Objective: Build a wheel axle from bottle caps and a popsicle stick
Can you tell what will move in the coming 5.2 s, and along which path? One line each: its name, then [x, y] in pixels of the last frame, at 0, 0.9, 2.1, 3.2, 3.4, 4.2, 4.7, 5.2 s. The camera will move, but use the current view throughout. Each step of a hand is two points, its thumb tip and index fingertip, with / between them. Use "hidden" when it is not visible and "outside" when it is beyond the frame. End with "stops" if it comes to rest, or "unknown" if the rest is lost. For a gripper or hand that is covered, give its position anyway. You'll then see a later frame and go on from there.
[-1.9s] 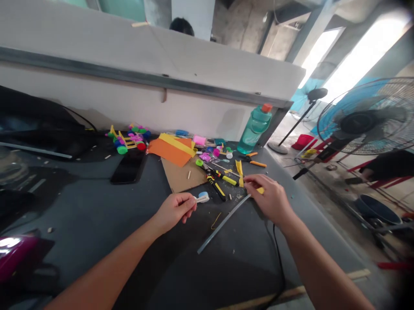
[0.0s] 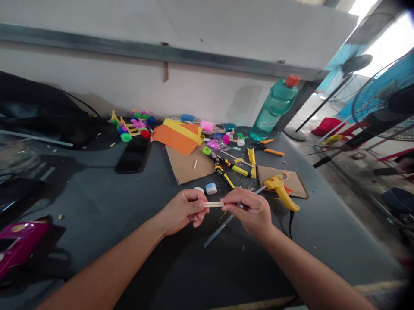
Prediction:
left hand: [207, 203]/[204, 210] [211, 207]/[207, 214] [208, 206]/[212, 204] [209, 204]/[211, 203] [209, 204]/[212, 195] [207, 206]/[211, 203] [208, 207]/[212, 204] [206, 204]/[211, 199]

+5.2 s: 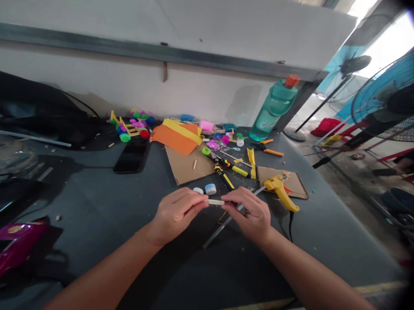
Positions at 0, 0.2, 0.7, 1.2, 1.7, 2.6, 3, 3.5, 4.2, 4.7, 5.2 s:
short wooden popsicle stick pieces: [215, 202] [215, 202] [217, 200] [217, 200] [217, 202] [218, 199] [219, 197] [221, 193] [217, 199] [197, 179] [194, 175]
yellow hot glue gun: [279, 189] [279, 189] [279, 189] [279, 189] [279, 189] [279, 189] [279, 189] [279, 189] [279, 189] [279, 189] [275, 181]
left hand: [205, 204]/[210, 200] [205, 205]/[210, 200] [205, 203]/[211, 198] [209, 196]/[207, 209] [210, 198]/[206, 209] [201, 187]/[203, 198] [196, 188]/[191, 201] [199, 189]/[198, 174] [212, 201]/[210, 207] [193, 183]/[194, 188] [189, 179]/[192, 185]
right hand: [225, 204]/[221, 200] [222, 209]/[220, 199] [227, 202]/[223, 200] [226, 202]/[223, 200] [225, 203]/[221, 201] [228, 201]/[225, 199] [229, 199]/[225, 199] [231, 196]/[228, 195] [225, 199]/[221, 198] [256, 180]/[264, 174] [274, 187]/[278, 188]

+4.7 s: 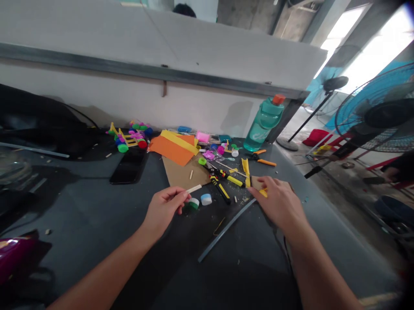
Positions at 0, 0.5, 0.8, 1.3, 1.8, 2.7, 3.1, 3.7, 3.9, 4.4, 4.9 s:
short wooden popsicle stick pieces: [193, 189] [190, 186] [193, 187] [205, 197] [215, 208] [215, 210] [214, 209] [212, 208] [206, 201] [207, 202] [212, 209]
yellow hot glue gun: [263, 192] [269, 191] [279, 174] [249, 185] [243, 189] [241, 191] [240, 191] [240, 191] [252, 177] [265, 190] [269, 198]
left hand: [189, 193]/[190, 199] [185, 190]/[188, 196] [189, 191]/[192, 198] [202, 201]/[204, 207] [212, 211]/[212, 220] [207, 219]/[209, 220] [206, 216]/[210, 216] [207, 211]/[204, 214] [204, 205]/[201, 208] [204, 205]/[202, 207] [206, 212]/[205, 215]
right hand: [250, 191]/[257, 184] [269, 197]/[273, 198] [265, 181]/[266, 177] [231, 197]/[234, 191] [223, 202]/[230, 193] [221, 204]/[229, 196] [221, 203]/[228, 196] [222, 199]/[228, 194] [243, 188]/[247, 183] [268, 199]/[274, 188] [218, 214]/[216, 204]

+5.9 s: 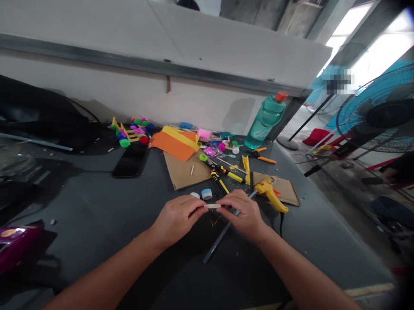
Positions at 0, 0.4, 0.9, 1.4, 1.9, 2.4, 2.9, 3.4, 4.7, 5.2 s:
right hand: [218, 208]/[216, 205] [217, 211]/[215, 204] [218, 208]/[215, 206] [219, 208]/[216, 208] [220, 210]/[217, 210] [220, 208]/[214, 203] [228, 200]/[220, 199] [218, 209]/[216, 200] stops

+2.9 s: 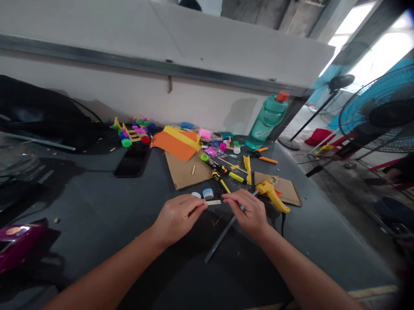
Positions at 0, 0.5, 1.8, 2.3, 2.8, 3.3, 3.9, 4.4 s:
short wooden popsicle stick pieces: [212, 202] [213, 204] [216, 208] [215, 207] [217, 204] [215, 204] [215, 205] [205, 195]
left hand: [205, 206]/[205, 205] [206, 208]/[207, 206] [207, 211]/[211, 211] [206, 210]/[210, 209] [205, 204]/[209, 207] [208, 206]/[207, 211] [208, 207]/[209, 213] [201, 195]/[201, 199]
right hand: [230, 200]/[222, 198] [219, 209]/[218, 200] [223, 208]/[217, 208] [222, 207]/[217, 207] [223, 205]/[218, 202] [221, 208]/[217, 200] [222, 206]/[218, 204] [237, 190]/[237, 183]

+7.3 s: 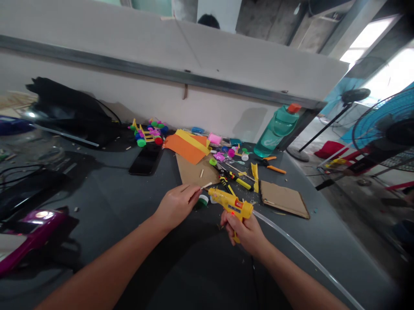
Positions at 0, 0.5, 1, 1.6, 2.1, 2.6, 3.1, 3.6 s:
short wooden popsicle stick pieces: [206, 186] [205, 186] [205, 185] [205, 185] [205, 185] [208, 186] [199, 177] [195, 176]
yellow hot glue gun: [232, 207] [235, 204] [237, 202] [238, 202] [238, 201] [238, 200] [273, 179] [276, 198]
left hand: [200, 192]/[202, 192] [200, 192]/[201, 191] [199, 191]/[201, 191] [199, 191]/[200, 190] [200, 190]/[202, 192] [203, 188]/[204, 193] [197, 181]/[196, 185] [191, 181]/[192, 184]
right hand: [225, 213]/[223, 224] [228, 211]/[226, 223] [228, 209]/[228, 221] [230, 207]/[229, 219] [231, 207]/[229, 219] [230, 205]/[228, 216] [265, 184]/[268, 188] [279, 209]/[281, 202]

